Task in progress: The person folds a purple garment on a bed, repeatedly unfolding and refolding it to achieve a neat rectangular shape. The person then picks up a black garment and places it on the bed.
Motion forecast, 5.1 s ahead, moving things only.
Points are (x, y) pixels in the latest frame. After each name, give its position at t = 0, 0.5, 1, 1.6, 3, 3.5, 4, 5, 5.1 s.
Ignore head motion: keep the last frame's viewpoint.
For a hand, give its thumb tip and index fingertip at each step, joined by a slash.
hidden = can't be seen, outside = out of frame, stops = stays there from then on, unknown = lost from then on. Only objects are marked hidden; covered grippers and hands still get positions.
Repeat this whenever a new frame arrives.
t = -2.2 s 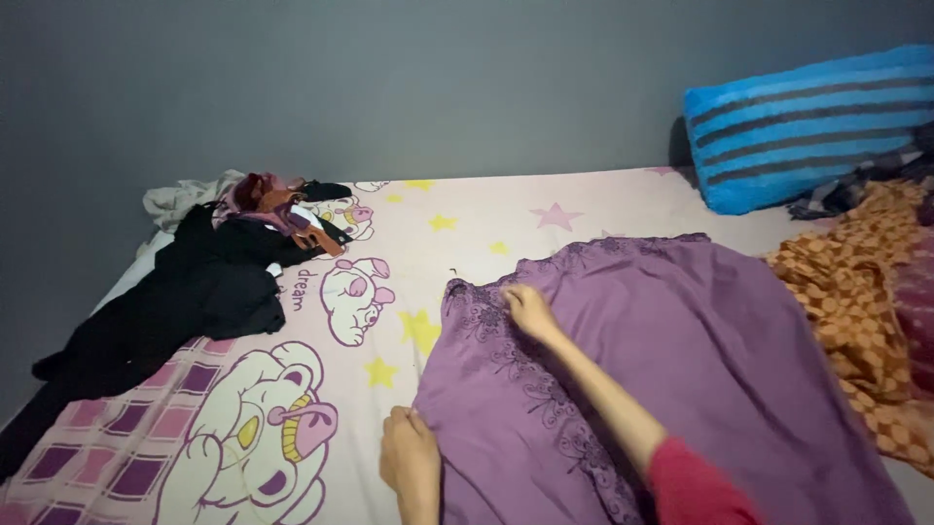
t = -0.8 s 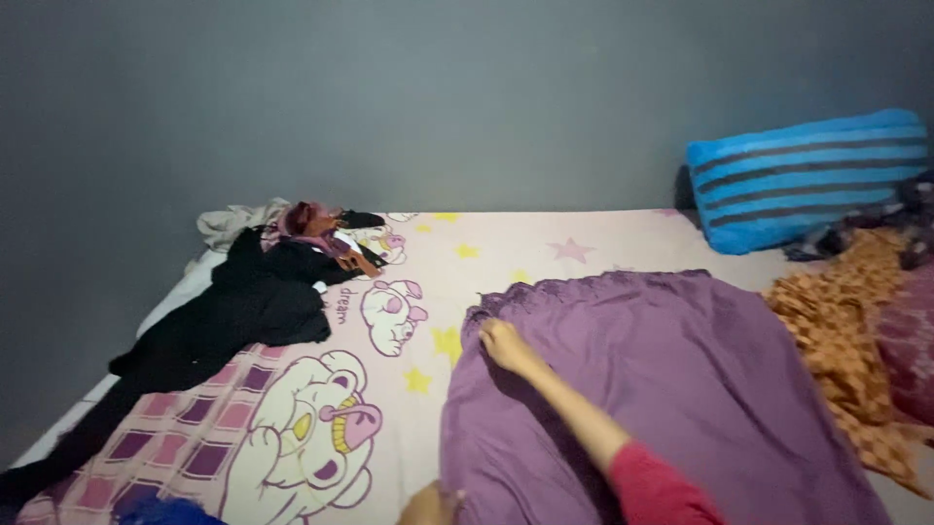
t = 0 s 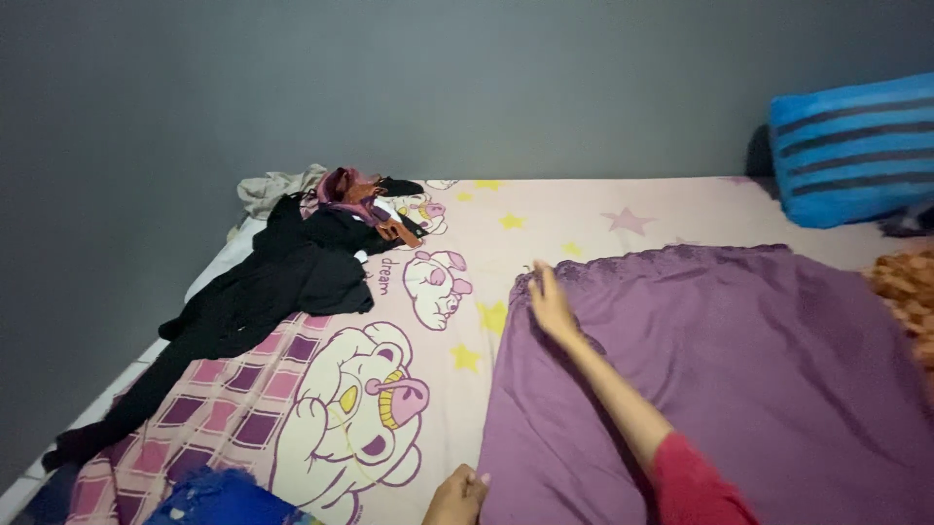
purple garment with lace trim: (686, 416) (760, 513) outside outside outside outside outside outside outside
left hand: (488, 474)/(472, 492) (479, 471)/(477, 473) outside/(659, 519) outside/(664, 521) outside outside outside outside outside
right hand: (527, 291)/(526, 273) outside/(716, 516) outside (705, 394)/(695, 387) outside outside outside outside outside

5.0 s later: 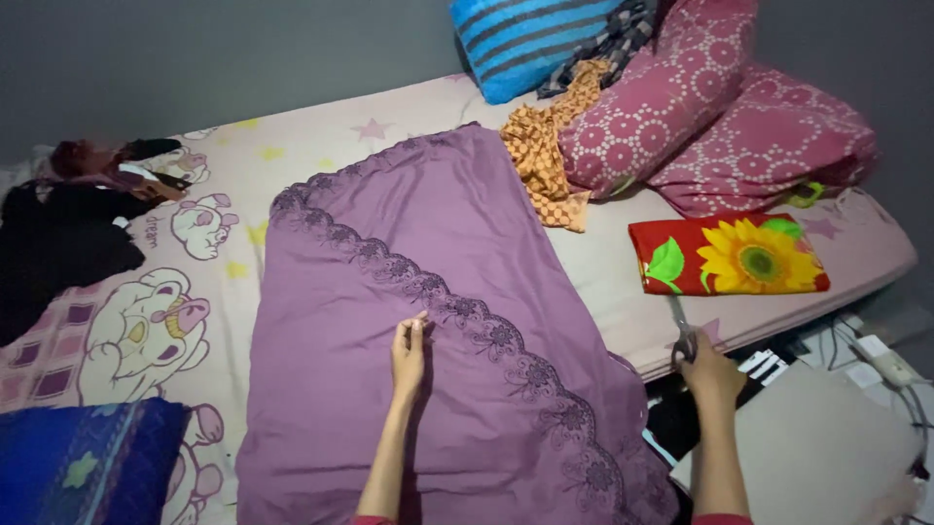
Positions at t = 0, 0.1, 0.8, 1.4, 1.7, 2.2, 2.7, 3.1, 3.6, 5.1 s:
purple garment with lace trim: (430, 335) (430, 335) (430, 335) (430, 335) (430, 335) (429, 359) (429, 373) (425, 377) (430, 367) (406, 275)
black-handled scissors: (683, 332) (673, 332) (477, 328) (548, 302) (649, 312) (653, 320) stops
left hand: (421, 323)/(427, 324) (413, 318)/(419, 318) (422, 309)/(428, 311) (352, 323)/(354, 329) (245, 405)/(224, 400) (292, 511)/(239, 514) outside outside outside (233, 424)/(249, 389)
right hand: (682, 355)/(694, 331) (659, 352)/(678, 337) (485, 354)/(488, 325) (551, 334)/(566, 320) (657, 342)/(658, 321) (586, 441)/(638, 393) (588, 470)/(619, 433) (659, 504)/(656, 474) (716, 433)/(700, 414) (580, 331)/(571, 319)

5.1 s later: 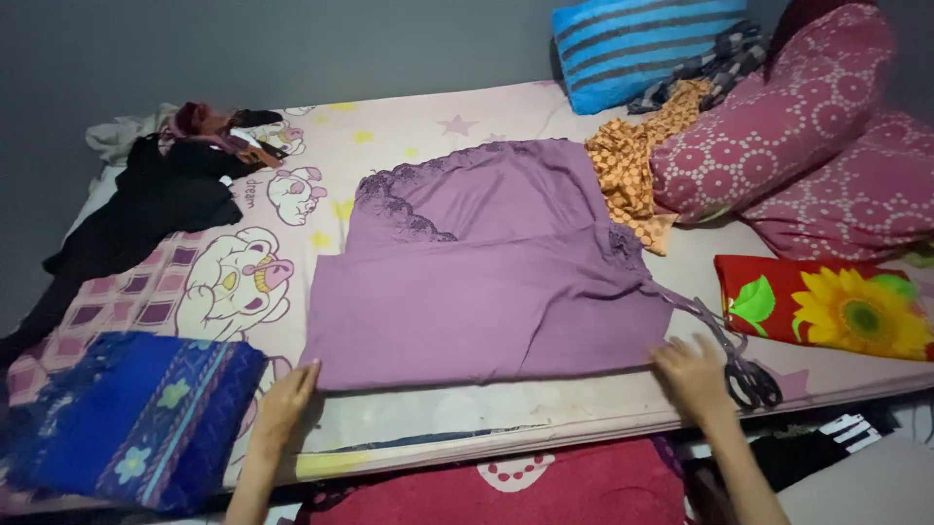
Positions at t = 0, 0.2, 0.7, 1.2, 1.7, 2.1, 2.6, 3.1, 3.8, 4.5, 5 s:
purple garment with lace trim: (485, 277) (488, 276) (491, 284) (505, 306) (505, 306) (503, 304) (490, 300) (484, 306) (487, 295) (498, 301) (495, 300)
left hand: (299, 389)/(319, 360) (277, 424)/(293, 380) (292, 378)/(299, 384) (307, 424)/(306, 429) (288, 384)/(288, 399) (315, 328)/(311, 348) (310, 287)/(311, 284) (399, 310)/(389, 294) (503, 373)/(499, 335) (354, 321)/(339, 303) (377, 435)/(403, 386)
right hand: (653, 364)/(645, 350) (699, 371)/(677, 354) (671, 371)/(685, 375) (718, 417)/(724, 397) (621, 359)/(632, 329) (625, 298)/(634, 285) (648, 240)/(661, 225) (665, 257)/(664, 237) (604, 239)/(602, 241) (618, 378)/(615, 327) (679, 391)/(646, 360)

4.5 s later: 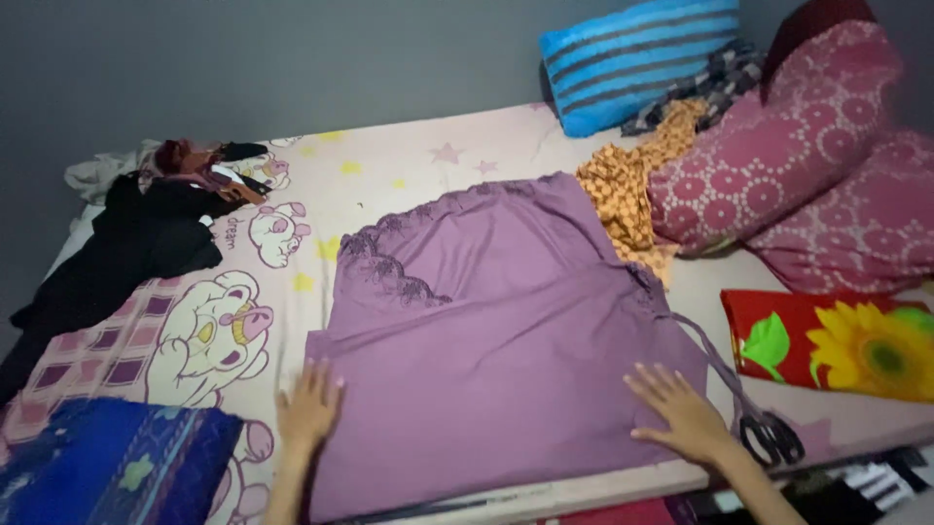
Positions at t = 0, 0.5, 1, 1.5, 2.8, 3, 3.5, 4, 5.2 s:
purple garment with lace trim: (496, 350) (492, 351) (484, 371) (490, 464) (472, 331) (470, 331) (469, 332) (485, 409) (489, 407)
left hand: (340, 379)/(324, 357) (366, 511)/(393, 455) outside/(350, 490) outside (379, 346)/(381, 308) (364, 429)/(370, 370) (314, 410)/(331, 379) outside/(325, 484) (318, 332)/(301, 344)
right hand: (629, 435)/(623, 377) (697, 445)/(659, 412) (725, 461)/(684, 428) outside/(777, 521) (566, 293)/(567, 264) (594, 405)/(577, 344) (652, 381)/(620, 347) (696, 489)/(651, 440) (621, 287)/(637, 296)

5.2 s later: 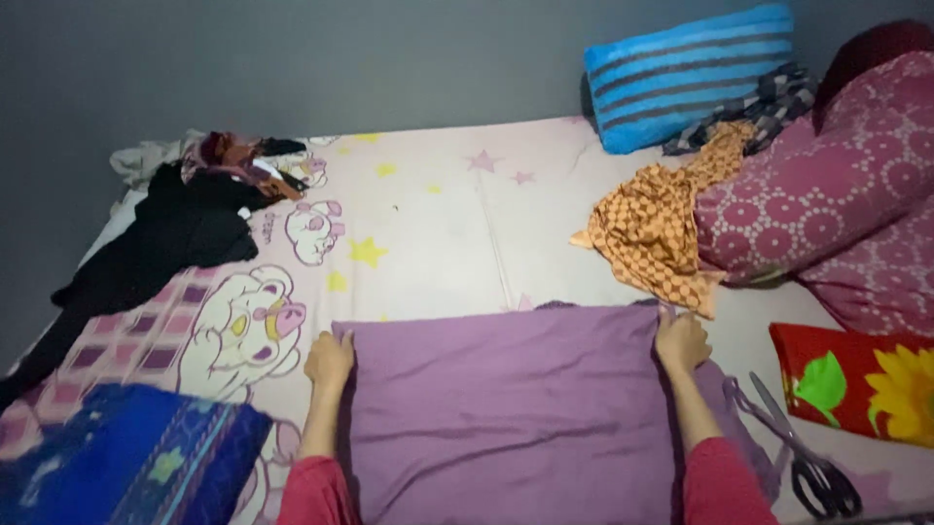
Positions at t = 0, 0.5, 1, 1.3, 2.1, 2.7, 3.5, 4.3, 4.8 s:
purple garment with lace trim: (518, 423) (508, 394) (517, 407) (520, 407) (516, 413) (523, 421) (521, 423) (526, 402) (527, 405)
left hand: (349, 331)/(331, 342) (338, 315)/(335, 326) (326, 421)/(305, 427) (306, 472)/(290, 479) (244, 494)/(260, 501) (290, 473)/(291, 467) (420, 429)/(397, 398) (369, 339)/(362, 320) (382, 336)/(376, 327)
right hand: (664, 309)/(679, 320) (660, 298)/(667, 307) (730, 431)/(744, 430) (726, 488)/(749, 482) (745, 490)/(758, 492) (664, 454)/(676, 417) (589, 418)/(596, 396) (636, 322)/(641, 302) (624, 327)/(625, 307)

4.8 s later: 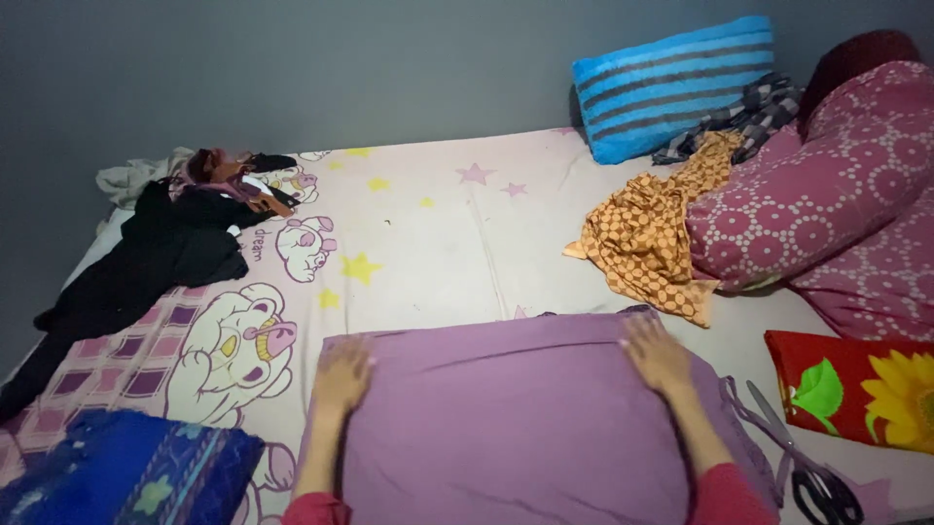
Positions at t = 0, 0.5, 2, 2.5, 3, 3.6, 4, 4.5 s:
purple garment with lace trim: (525, 423) (526, 436) (615, 423) (622, 421) (623, 426) (630, 430) (620, 432) (570, 480)
left hand: (377, 355)/(370, 345) (307, 484)/(269, 503) outside/(602, 493) outside/(645, 510) outside/(606, 521) (599, 440)/(577, 402) (531, 368)/(519, 375) (468, 379)/(468, 375)
right hand: (622, 341)/(622, 320) (627, 504)/(627, 461) (671, 402)/(683, 375) (708, 423)/(724, 443) (741, 466)/(756, 476) (677, 457)/(692, 420) outside/(540, 498) outside

